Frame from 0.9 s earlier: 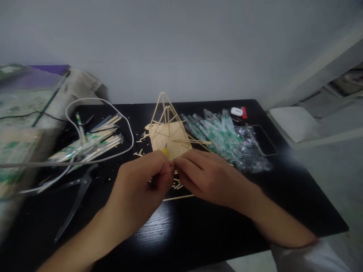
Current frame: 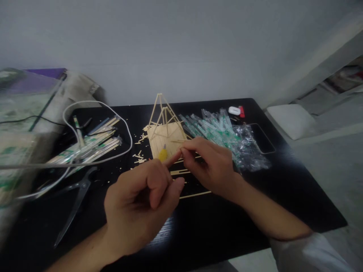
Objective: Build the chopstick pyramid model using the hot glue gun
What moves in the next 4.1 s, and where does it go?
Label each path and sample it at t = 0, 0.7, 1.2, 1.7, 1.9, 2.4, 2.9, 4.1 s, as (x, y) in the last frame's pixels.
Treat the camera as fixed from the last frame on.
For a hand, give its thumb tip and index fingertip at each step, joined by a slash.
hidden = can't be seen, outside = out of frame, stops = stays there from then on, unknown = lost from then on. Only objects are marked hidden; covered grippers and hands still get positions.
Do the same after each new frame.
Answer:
left hand: (176, 178)/(150, 208) (147, 162)/(122, 166) (146, 160)/(125, 166) (145, 148)/(130, 166) (147, 148)/(131, 166) (166, 159)/(162, 167) (167, 177)/(158, 168) (164, 188)/(169, 188)
right hand: (183, 151)/(179, 157) (180, 159)/(181, 172) (169, 169)/(175, 171) (170, 171)/(179, 173) (174, 165)/(176, 168) (169, 178)/(171, 156) (175, 187)/(179, 187) (174, 201)/(169, 188)

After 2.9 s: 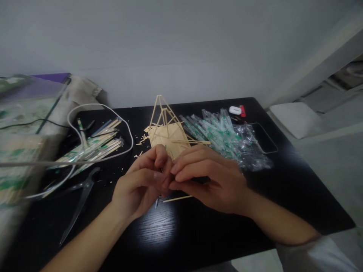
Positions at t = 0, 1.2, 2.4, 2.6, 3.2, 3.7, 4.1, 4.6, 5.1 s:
left hand: (165, 177)/(157, 169) (164, 188)/(169, 189) stops
right hand: (173, 186)/(176, 187) (174, 201)/(169, 189) (176, 199)/(174, 185) (176, 199)/(175, 185) (177, 201)/(174, 184) (181, 191)/(179, 177) (179, 197)/(176, 183) (175, 208)/(171, 188) (178, 199)/(176, 181)

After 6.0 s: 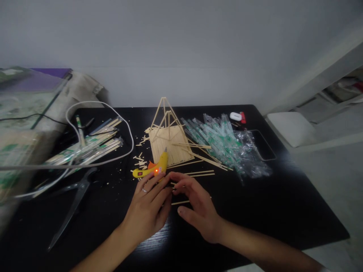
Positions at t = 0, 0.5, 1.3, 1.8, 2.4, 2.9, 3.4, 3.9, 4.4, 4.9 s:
right hand: (177, 209)/(176, 189) (178, 206)/(175, 187) (176, 207)/(175, 186) (176, 209)/(175, 188) (176, 209)/(169, 192) (177, 210)/(171, 192) (178, 203)/(178, 186) (177, 205)/(177, 186) (176, 202)/(176, 187) (178, 204)/(173, 189)

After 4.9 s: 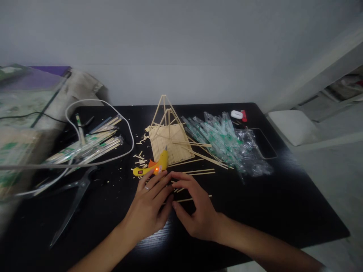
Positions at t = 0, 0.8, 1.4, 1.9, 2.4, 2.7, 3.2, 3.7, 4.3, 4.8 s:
left hand: (169, 195)/(177, 187) (170, 196)/(178, 185) (169, 196)/(175, 194) (176, 205)/(185, 200) (177, 204)/(184, 202) (173, 193)/(181, 189) (174, 195)/(181, 193) (175, 196)/(182, 194) (176, 194)/(184, 189) (175, 195)/(181, 193)
right hand: (178, 203)/(173, 187) (178, 202)/(175, 185) (198, 170)/(197, 167) (189, 185)/(187, 186) (186, 185)/(181, 186) (190, 185)/(180, 186) (184, 191)/(182, 192) (194, 185)/(181, 187) (194, 176)/(187, 176) (191, 176)/(191, 174)

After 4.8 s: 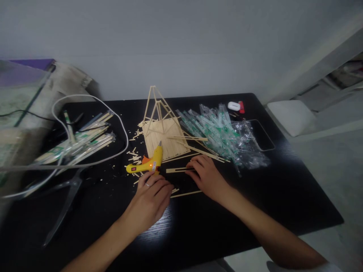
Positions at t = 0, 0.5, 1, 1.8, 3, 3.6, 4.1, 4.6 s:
pair of wooden chopsticks joined at one end: (187, 168) (187, 169) (189, 173) (184, 159) (185, 167) (182, 166) (194, 168) (198, 168)
left hand: (170, 191)/(176, 188) (168, 191)/(175, 188) (172, 193)/(177, 191) (154, 172)/(155, 170) (158, 178)/(161, 173) (155, 175)/(156, 172) (174, 172)/(176, 169) (172, 177)/(176, 174)
right hand: (187, 171)/(186, 169) (188, 170)/(190, 170) (184, 178)/(188, 174) (199, 162)/(194, 158) (216, 143)/(211, 143) (239, 134)/(232, 136) (222, 142)/(211, 142) (201, 157)/(205, 155)

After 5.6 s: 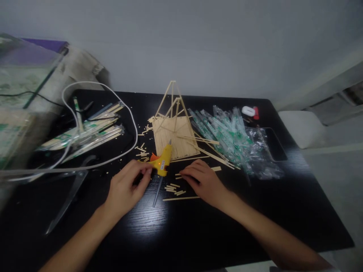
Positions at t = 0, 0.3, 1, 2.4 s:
left hand: (148, 171)/(153, 168) (148, 171)/(153, 167) (170, 188)/(177, 184) (170, 185)/(177, 178)
right hand: (182, 175)/(178, 175) (182, 176)/(179, 177) (182, 176)/(183, 178) (184, 175)/(184, 179)

